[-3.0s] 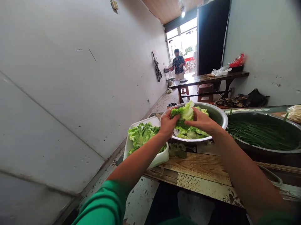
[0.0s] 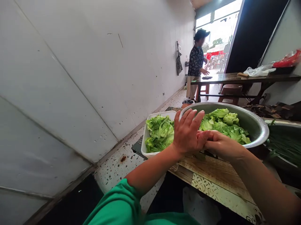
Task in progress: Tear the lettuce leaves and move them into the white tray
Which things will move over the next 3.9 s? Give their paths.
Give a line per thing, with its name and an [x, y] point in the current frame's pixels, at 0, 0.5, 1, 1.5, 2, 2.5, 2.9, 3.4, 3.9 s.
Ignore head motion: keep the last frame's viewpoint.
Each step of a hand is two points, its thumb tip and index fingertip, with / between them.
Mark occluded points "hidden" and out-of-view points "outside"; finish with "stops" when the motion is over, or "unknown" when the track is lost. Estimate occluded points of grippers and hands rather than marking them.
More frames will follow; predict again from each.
green lettuce leaf: hidden [223, 121] [227, 122] [224, 119] [180, 109] [167, 128] [162, 128] stops
broad lettuce leaf: hidden hidden hidden hidden hidden hidden [222, 121] [217, 127] [207, 128]
left hand: [208, 131]/[204, 112] [215, 129]/[215, 133] [224, 141]/[220, 137] [223, 125]/[212, 125] [174, 112]/[172, 110] [170, 127]/[169, 125] [209, 128]/[198, 114] [218, 126]/[207, 122] [207, 120]/[199, 117]
right hand: [194, 145]/[189, 146] [231, 124]/[231, 122] [234, 128]/[237, 121] [231, 118]/[218, 119] [228, 126]/[225, 125] unknown

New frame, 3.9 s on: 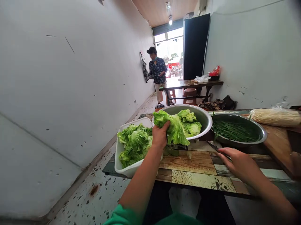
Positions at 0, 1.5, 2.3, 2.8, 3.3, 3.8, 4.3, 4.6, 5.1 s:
pale green scissors: [223, 154] [223, 154] [226, 159] [226, 161] [220, 186] [217, 185] [217, 186] [213, 181] [218, 173]
broad lettuce leaf: [173, 127] [189, 147] [182, 164] [183, 165] [185, 164] [189, 171] [185, 170] [190, 177] [184, 167]
left hand: [171, 121]/[166, 119] [132, 124]/[129, 127] [184, 157]/[181, 156] [184, 159]/[181, 157] [187, 158]/[183, 156] [192, 165]/[189, 162] [188, 163]/[186, 161] [192, 169]/[191, 169] [187, 160]/[185, 158]
right hand: [219, 153]/[216, 152] [194, 149]/[196, 146] [218, 161]/[219, 156] [234, 169]/[229, 162] [214, 197]/[208, 170] [210, 189]/[208, 182] [212, 195]/[220, 198] [205, 185]/[212, 191] [213, 177]/[217, 178]

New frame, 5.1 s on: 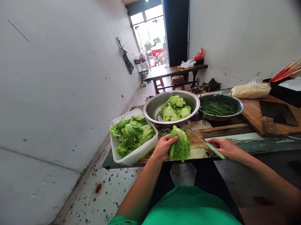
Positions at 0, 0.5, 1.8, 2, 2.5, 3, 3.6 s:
pale green scissors: [207, 144] [205, 134] stops
broad lettuce leaf: [179, 144] [134, 131] [129, 127] stops
left hand: [181, 138]/[179, 137] [134, 138]/[135, 133] [167, 103]/[169, 106] [169, 100]/[166, 100] [165, 101]/[169, 103] [170, 103]/[169, 101] [170, 102]/[170, 99]
right hand: [204, 148]/[207, 149] [206, 129]/[209, 131] [170, 107]/[174, 97] [172, 107]/[171, 97] [181, 97]/[179, 96] [179, 100]/[176, 99] [174, 104]/[173, 98]

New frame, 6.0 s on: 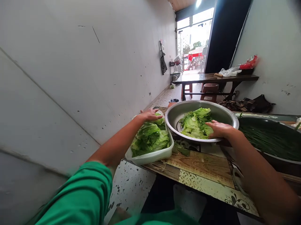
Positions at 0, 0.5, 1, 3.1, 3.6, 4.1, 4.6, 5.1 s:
bunch of lettuce leaves: hidden [201, 120] [203, 115] hidden [192, 116] [199, 113] [197, 115] [197, 115]
left hand: [162, 117]/[159, 109] [193, 126]/[193, 116] [203, 123]/[201, 118] unknown
right hand: [210, 137]/[205, 123] [216, 125]/[213, 122] [205, 115]/[206, 119] unknown

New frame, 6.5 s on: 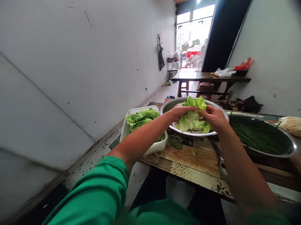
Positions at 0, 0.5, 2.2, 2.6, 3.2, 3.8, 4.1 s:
bunch of lettuce leaves: [193, 110] [146, 124] [127, 118] [127, 118] [127, 118] [127, 118] hidden
rounded lettuce leaf: hidden hidden [186, 105] [148, 129] [148, 130] [148, 130] hidden
green lettuce leaf: hidden hidden hidden hidden [190, 113] [187, 102] [140, 124]
left hand: [197, 108]/[198, 108] [145, 129]/[150, 114] [136, 145]/[137, 138] [149, 146]/[150, 135] [150, 147]/[150, 137] stops
right hand: [196, 111]/[197, 109] [161, 128]/[157, 120] [191, 99]/[191, 100] [156, 122]/[155, 125] [191, 113]/[189, 111] [187, 100]/[185, 101] [146, 131]/[143, 118]

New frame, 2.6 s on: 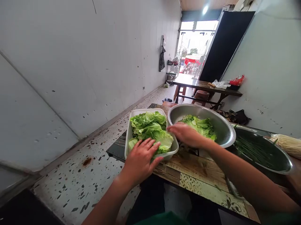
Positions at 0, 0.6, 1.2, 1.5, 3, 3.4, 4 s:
green lettuce leaf: hidden [196, 121] [199, 111] [150, 130] [156, 131] [156, 131] hidden
left hand: [162, 156]/[161, 142] [160, 156]/[159, 144] [160, 156]/[159, 144] [161, 156]/[159, 145] [159, 156]/[159, 145] [160, 157]/[159, 145] [154, 135]/[157, 129]
right hand: [169, 130]/[166, 131] [198, 122]/[195, 119] [198, 109]/[196, 109] [156, 137]/[152, 122] unknown

